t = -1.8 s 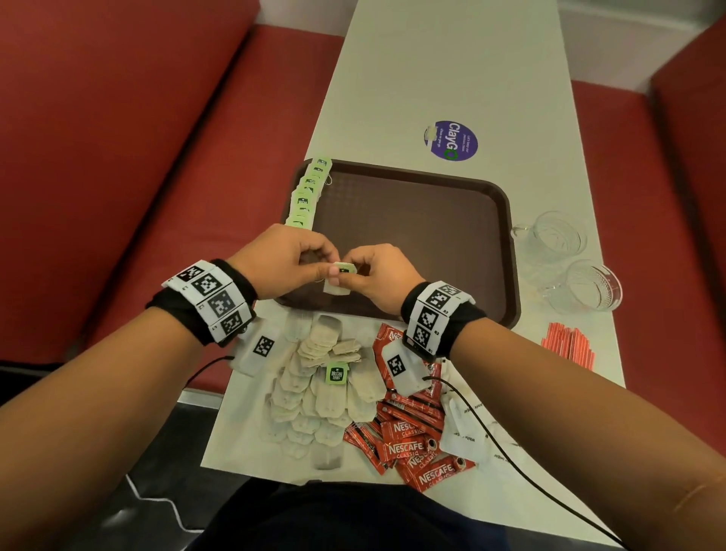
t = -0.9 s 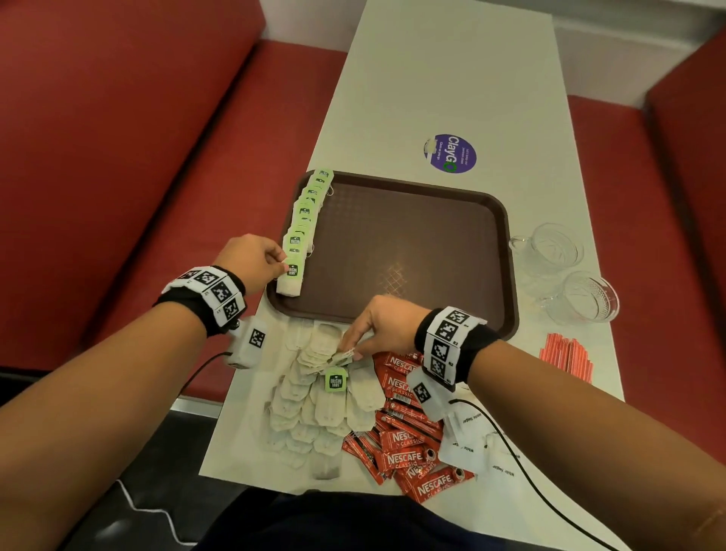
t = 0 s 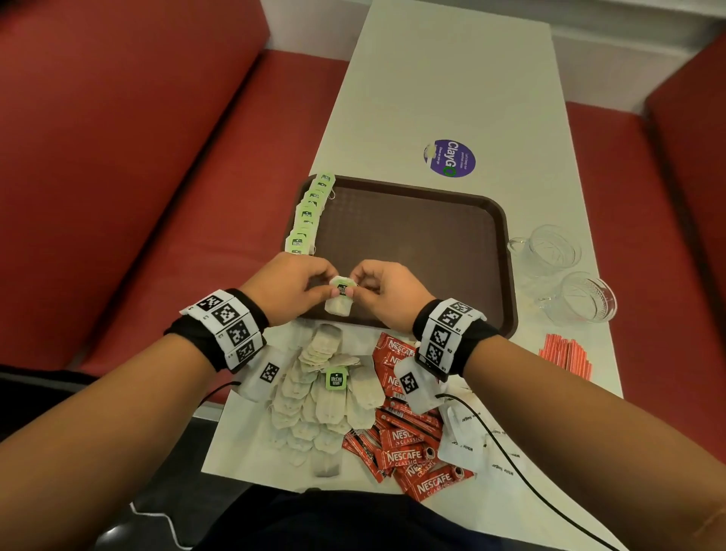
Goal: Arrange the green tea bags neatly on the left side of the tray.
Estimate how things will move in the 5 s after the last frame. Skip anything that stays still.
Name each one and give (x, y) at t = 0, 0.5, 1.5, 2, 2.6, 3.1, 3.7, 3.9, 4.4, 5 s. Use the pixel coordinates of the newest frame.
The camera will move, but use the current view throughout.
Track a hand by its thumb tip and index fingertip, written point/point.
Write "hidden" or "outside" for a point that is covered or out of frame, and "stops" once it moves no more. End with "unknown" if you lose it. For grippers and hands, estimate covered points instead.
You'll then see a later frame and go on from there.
green-tagged tea bag: (340, 295) (292, 277) (295, 284) stops
green-tagged tea bag: hidden hidden (342, 315) (351, 316) (353, 312) (362, 296) (390, 266) (393, 290) (404, 311) (405, 312)
green-tagged tea bag: hidden hidden hidden hidden (291, 336) (339, 301) (361, 233) (345, 204) (350, 210) (340, 189)
left hand: (337, 290)/(335, 286) (287, 272)/(285, 269) (308, 300)/(303, 300) (296, 348)/(301, 326) (285, 333)/(282, 333) (340, 315)/(336, 305) (351, 240)/(340, 226) (338, 211)/(326, 198) (345, 216)/(344, 211) (335, 200)/(330, 194)
right hand: (346, 289)/(350, 289) (347, 339)/(325, 322) (346, 323)/(364, 321) (356, 326)/(370, 323) (350, 326)/(348, 313) (343, 308)/(342, 309) (371, 264)/(372, 260) (377, 293)/(382, 293) (393, 328)/(389, 324) (392, 329)/(388, 324)

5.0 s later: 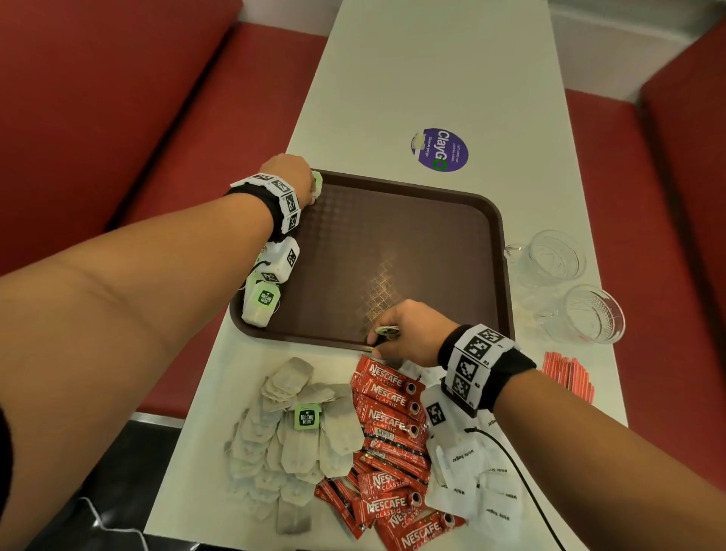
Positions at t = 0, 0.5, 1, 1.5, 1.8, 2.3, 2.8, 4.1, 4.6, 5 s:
green-tagged tea bag: (388, 332) (382, 283) (369, 273) (329, 221) (305, 189) (314, 191) hidden (302, 201) stops
green-tagged tea bag: hidden hidden hidden hidden hidden hidden hidden (307, 389) (314, 365) (328, 310)
green-tagged tea bag: hidden hidden hidden hidden hidden hidden hidden (332, 432) (346, 350) (357, 316)
left hand: (310, 197)/(305, 190) (378, 224)/(362, 228) (360, 263)/(360, 266) (321, 222)/(323, 217) (300, 192)/(294, 171) (313, 187)/(308, 188) (326, 205)/(325, 193) (312, 366)/(310, 371) (316, 341)/(317, 342) (322, 312)/(328, 300)
right hand: (374, 351)/(369, 345) (374, 288)/(373, 292) (353, 274)/(360, 280) (349, 302)/(358, 283) (363, 355)/(355, 342) (366, 350)/(355, 342) (364, 357)/(354, 347) (330, 431)/(325, 426) (330, 361)/(333, 351) (332, 321)/(336, 316)

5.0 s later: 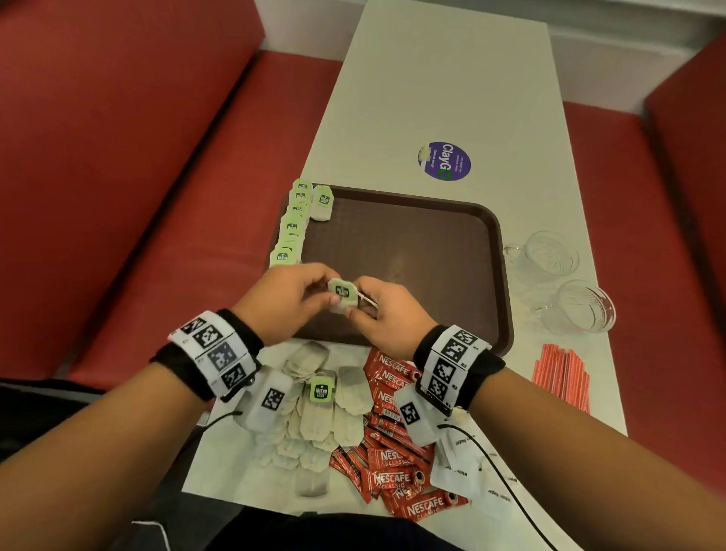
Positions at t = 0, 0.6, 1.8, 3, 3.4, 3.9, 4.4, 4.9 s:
green-tagged tea bag: (343, 295) (321, 204) (325, 188) hidden hidden hidden hidden hidden
green-tagged tea bag: (368, 301) (376, 289) (373, 266) (320, 211) (326, 210) (317, 219) stops
green-tagged tea bag: hidden hidden hidden (305, 361) (305, 361) (305, 361) (307, 361) (333, 339)
green-tagged tea bag: hidden (353, 389) (353, 389) (353, 389) (353, 389) (350, 390) (350, 390) (372, 342)
left hand: (337, 300)/(343, 289) (320, 208)/(309, 188) (388, 246)/(376, 247) (317, 208)/(316, 200) (329, 208)/(318, 207) (320, 344)/(326, 337) (306, 367)/(312, 360) (333, 337)/(340, 335)
right hand: (346, 308)/(349, 304) (375, 292)/(385, 295) (368, 264)/(369, 267) (384, 345)/(379, 343) (385, 346)/(379, 342) (355, 414)/(350, 384) (360, 387)/(356, 389) (351, 352)/(354, 339)

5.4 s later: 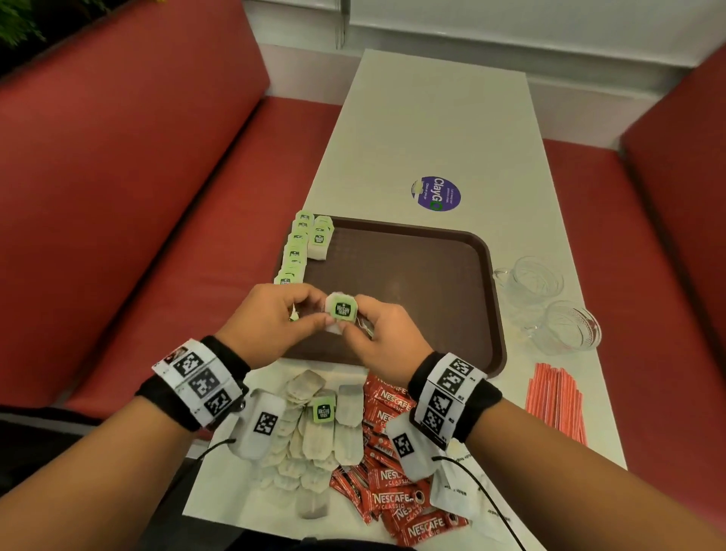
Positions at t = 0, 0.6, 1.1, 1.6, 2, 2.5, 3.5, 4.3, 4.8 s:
green-tagged tea bag: (341, 309) (319, 243) (321, 252) (323, 239) hidden hidden hidden hidden hidden
green-tagged tea bag: (364, 325) (376, 309) (365, 293) (363, 291) (327, 263) (317, 259) (316, 260) (316, 260) hidden
green-tagged tea bag: (321, 423) (321, 423) (321, 423) (321, 423) (321, 423) (321, 423) (321, 416) (352, 332) (314, 266)
green-tagged tea bag: (349, 404) (349, 404) (349, 404) (349, 404) (349, 404) (349, 407) (363, 372) (379, 341) (380, 333)
left hand: (331, 321)/(331, 316) (315, 248)/(303, 233) (321, 247)/(323, 251) (368, 281)/(362, 282) (320, 257)/(320, 263) (311, 246)/(306, 249) (334, 422)/(331, 396) (346, 346)/(342, 340) (311, 269)/(304, 260)
right hand: (341, 322)/(342, 321) (371, 315)/(382, 316) (360, 297)/(360, 297) (357, 289)/(359, 292) (338, 350)/(347, 317) (352, 422)/(343, 401) (364, 379)/(378, 381) (349, 344)/(352, 340) (376, 334)/(384, 339)

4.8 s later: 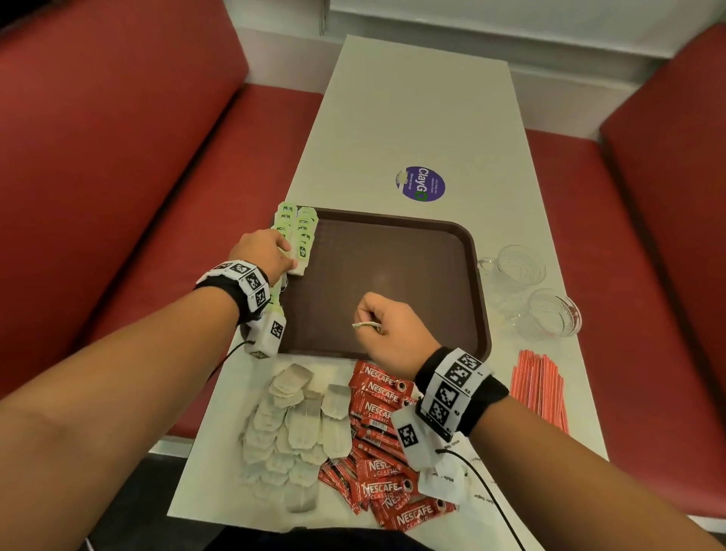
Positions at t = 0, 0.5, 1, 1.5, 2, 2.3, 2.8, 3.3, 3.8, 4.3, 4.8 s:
green-tagged tea bag: (366, 325) (367, 329) (363, 314) (340, 303) (296, 265) (297, 264) (294, 265) (290, 266) (290, 266) (290, 266) hidden
green-tagged tea bag: (336, 401) (336, 401) (336, 401) (336, 401) (335, 395) (335, 389) (338, 376) (347, 367) (343, 362) (346, 333) (354, 316)
green-tagged tea bag: hidden hidden hidden hidden (293, 378) (293, 378) (293, 378) (289, 390) (289, 368) (315, 329) (292, 271)
left hand: (296, 262)/(288, 253) (294, 247)/(303, 252) (348, 248)/(341, 253) (333, 291)/(333, 291) (289, 253)/(288, 255) (294, 248)/(287, 238) (319, 256)/(313, 251) (285, 399)/(301, 376) (295, 356)/(294, 358) (310, 337)/(315, 329) (282, 272)/(284, 258)
right hand: (362, 327)/(371, 331) (361, 333)/(371, 333) (357, 313)/(361, 313) (340, 344)/(353, 328) (340, 409)/(337, 394) (343, 383)/(345, 383) (339, 378)/(361, 377) (341, 375)/(353, 368) (322, 375)/(324, 360) (312, 339)/(320, 338) (348, 316)/(357, 321)

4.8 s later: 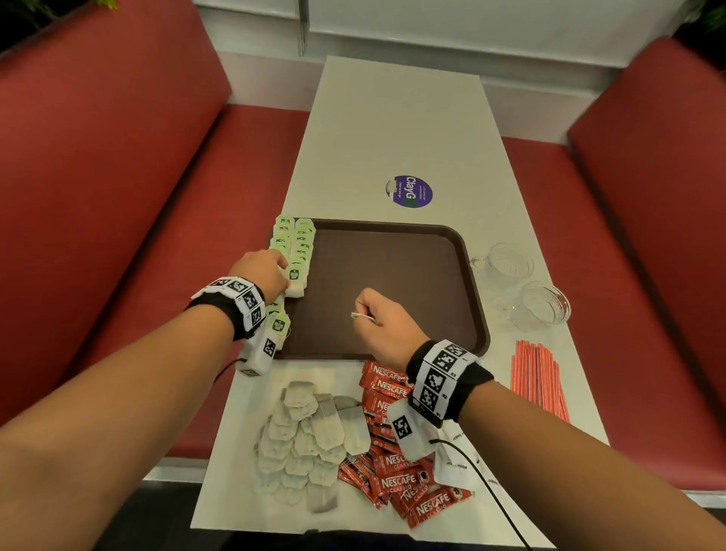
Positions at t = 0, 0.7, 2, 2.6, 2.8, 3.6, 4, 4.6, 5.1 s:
green-tagged tea bag: (363, 316) (357, 320) (297, 291) (294, 289) (294, 289) (294, 289) (294, 289) hidden hidden
green-tagged tea bag: (354, 429) (354, 429) (356, 431) (353, 421) (354, 410) (314, 340) (336, 324) (373, 338) (376, 341)
green-tagged tea bag: (299, 394) (299, 394) (299, 394) (299, 394) (301, 402) (291, 343) (294, 309) (294, 302) (297, 299)
left hand: (285, 282)/(285, 268) (309, 288)/(295, 281) (295, 287)/(288, 282) (320, 347)/(315, 343) (300, 406)/(307, 380) (294, 339)/(300, 337) (287, 313)/(280, 318) (286, 303)/(288, 298) (290, 302)/(297, 293)
right hand: (356, 317)/(366, 321) (351, 323)/(353, 324) (364, 454)/(350, 417) (357, 421)/(347, 414) (356, 412)/(358, 405) (297, 351)/(300, 355) (321, 332)/(323, 317) (367, 341)/(372, 343) (372, 343)/(378, 344)

